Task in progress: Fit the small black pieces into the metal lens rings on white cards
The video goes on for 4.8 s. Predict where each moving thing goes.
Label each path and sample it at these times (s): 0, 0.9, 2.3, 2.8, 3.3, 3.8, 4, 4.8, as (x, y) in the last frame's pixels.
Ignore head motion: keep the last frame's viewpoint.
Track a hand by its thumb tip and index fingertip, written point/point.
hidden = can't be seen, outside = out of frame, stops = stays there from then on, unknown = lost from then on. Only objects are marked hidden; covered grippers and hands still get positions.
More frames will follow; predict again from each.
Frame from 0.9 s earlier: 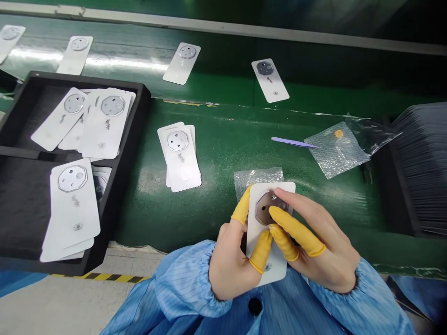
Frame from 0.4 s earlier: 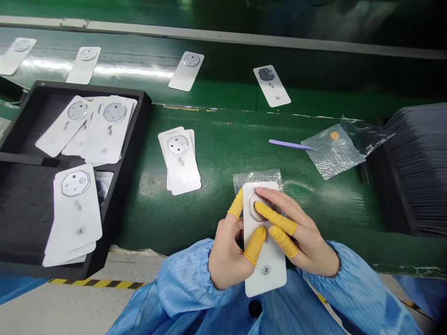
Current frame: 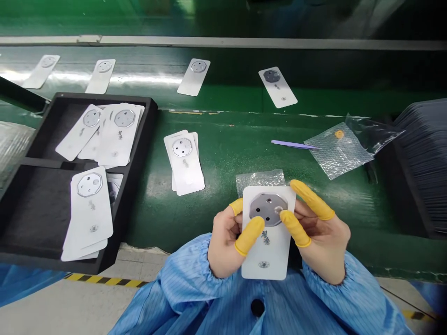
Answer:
white card with metal lens ring: (267, 232) (281, 253) (189, 163) stops
white card with metal lens ring: (277, 87) (277, 87) (308, 76) (199, 194) (264, 252) (261, 226) (260, 224) (234, 219)
clear plastic sheet with small black pieces: (261, 184) (261, 184) (261, 184) (264, 197) (286, 233) (269, 196) (261, 195) (271, 182)
left hand: (265, 221)/(267, 203) (253, 217)/(266, 214) (186, 157)/(162, 133) (204, 187)/(198, 171) (266, 213)/(270, 228) (268, 208)/(266, 204) (264, 209)/(264, 205) (238, 216)/(197, 178)
right hand: (278, 214)/(295, 186) (287, 213)/(299, 182) (305, 68)/(302, 77) (274, 219)/(270, 207) unknown

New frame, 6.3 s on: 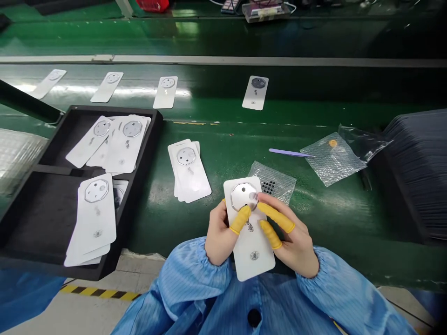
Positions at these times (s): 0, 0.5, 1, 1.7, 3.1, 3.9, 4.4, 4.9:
white card with metal lens ring: (249, 227) (219, 223) (259, 234) (253, 224) (214, 225) (263, 230) (263, 229) (256, 230)
clear plastic sheet with small black pieces: (270, 187) (264, 197) (267, 209) (260, 196) (244, 185) stops
left hand: (254, 209)/(248, 200) (221, 204)/(212, 186) (257, 219)/(269, 218) (256, 215)/(260, 205) (210, 217)/(186, 188) (266, 247)/(266, 206) (266, 245)/(268, 229) (258, 218)/(258, 202)
right hand: (265, 225)/(261, 206) (280, 209)/(272, 201) (294, 231)/(277, 223) (265, 211)/(260, 204) (279, 204)/(274, 199) (272, 242)/(257, 226) (267, 240)/(259, 213) (264, 221)/(276, 191)

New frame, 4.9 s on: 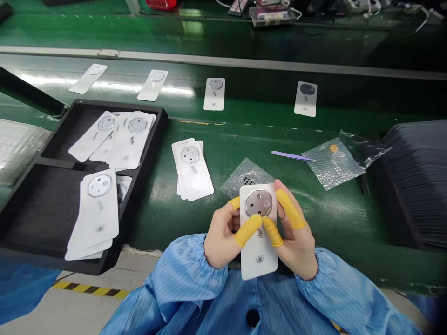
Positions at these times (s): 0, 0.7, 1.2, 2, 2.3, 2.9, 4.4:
white card with metal lens ring: (258, 231) (195, 172) stops
white card with metal lens ring: (306, 99) (314, 100) (315, 90) (245, 224) (262, 228) (255, 213) (270, 209)
clear plastic sheet with small black pieces: (247, 182) (247, 182) (247, 182) (264, 201) (265, 200) (260, 198) (270, 197)
left hand: (263, 218)/(261, 203) (187, 156)/(168, 144) (193, 157)/(177, 142) (251, 208)/(247, 218) (264, 207)/(264, 210) (256, 213)/(255, 209) (263, 231)/(264, 221)
right hand: (267, 222)/(281, 193) (307, 102)/(317, 100) (308, 87)/(311, 87) (283, 212)/(272, 202) (285, 213)/(278, 202) (267, 208)/(262, 205) (269, 239)/(271, 215)

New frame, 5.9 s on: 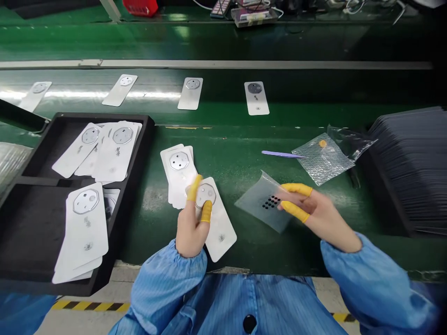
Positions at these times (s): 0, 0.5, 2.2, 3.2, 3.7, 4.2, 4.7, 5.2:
white card with metal lens ring: (212, 219) (248, 241) (255, 238) (255, 236) (245, 236) (246, 235) (182, 180) (180, 176)
white card with metal lens ring: (256, 98) (256, 98) (256, 98) (256, 98) (256, 98) (256, 98) (256, 98) (300, 71)
clear plastic sheet with small black pieces: (267, 202) (250, 202) (250, 195) stops
left hand: (216, 202)/(203, 181) (258, 215)/(259, 213) (259, 241)/(257, 227) (255, 232)/(254, 208) (249, 212)/(250, 223) (249, 215)/(249, 227) (180, 165)/(177, 167) (174, 165)/(153, 149)
right hand: (281, 204)/(278, 188) (266, 215)/(260, 210) (271, 244)/(261, 237) (275, 215)/(281, 186) (263, 222)/(265, 190) (263, 220)/(264, 189) (278, 132)/(287, 115) (298, 79)/(294, 81)

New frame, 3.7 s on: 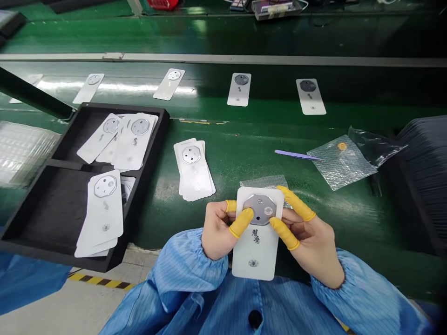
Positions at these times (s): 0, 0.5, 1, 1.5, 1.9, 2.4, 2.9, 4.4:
white card with metal lens ring: (256, 234) (257, 233) (195, 174) (193, 169) stops
white card with metal lens ring: (311, 96) (311, 96) (311, 96) (331, 67) (201, 179) (244, 212) (275, 230) (269, 224)
clear plastic sheet with small black pieces: (264, 188) (264, 188) (264, 188) (264, 188) (266, 199) (277, 204) (271, 198) (270, 194)
left hand: (261, 210)/(260, 222) (261, 213)/(259, 225) (192, 159)/(189, 160) (188, 158)/(169, 141) (216, 176)/(181, 148) (256, 201)/(246, 191) (274, 214)/(274, 208) (270, 236)/(264, 205)
right hand: (274, 222)/(279, 190) (274, 220)/(278, 189) (294, 132)/(306, 114) (322, 76)/(316, 78) (266, 215)/(266, 196) (302, 213)/(292, 210) (278, 216)/(272, 210) (285, 229)/(274, 220)

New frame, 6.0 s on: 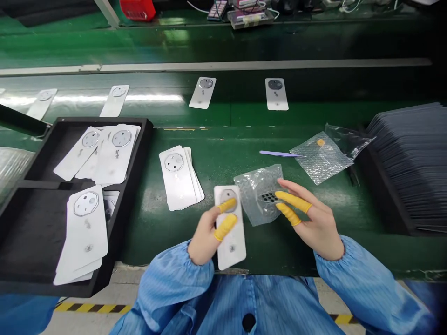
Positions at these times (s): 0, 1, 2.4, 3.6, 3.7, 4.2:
white card with metal lens ring: (230, 226) (201, 218) (256, 233) (239, 229) (237, 229) (226, 217)
clear plastic sheet with small black pieces: (261, 195) (254, 208) (227, 179) stops
left hand: (238, 213)/(239, 202) (208, 208)/(177, 183) (259, 237)/(260, 242) (240, 214)/(237, 212) (237, 210)/(233, 210) (223, 193)/(227, 197)
right hand: (280, 207)/(273, 195) (268, 209)/(263, 203) (264, 244)/(259, 213) (247, 210)/(242, 184) (244, 207)/(238, 184) (235, 194)/(231, 169)

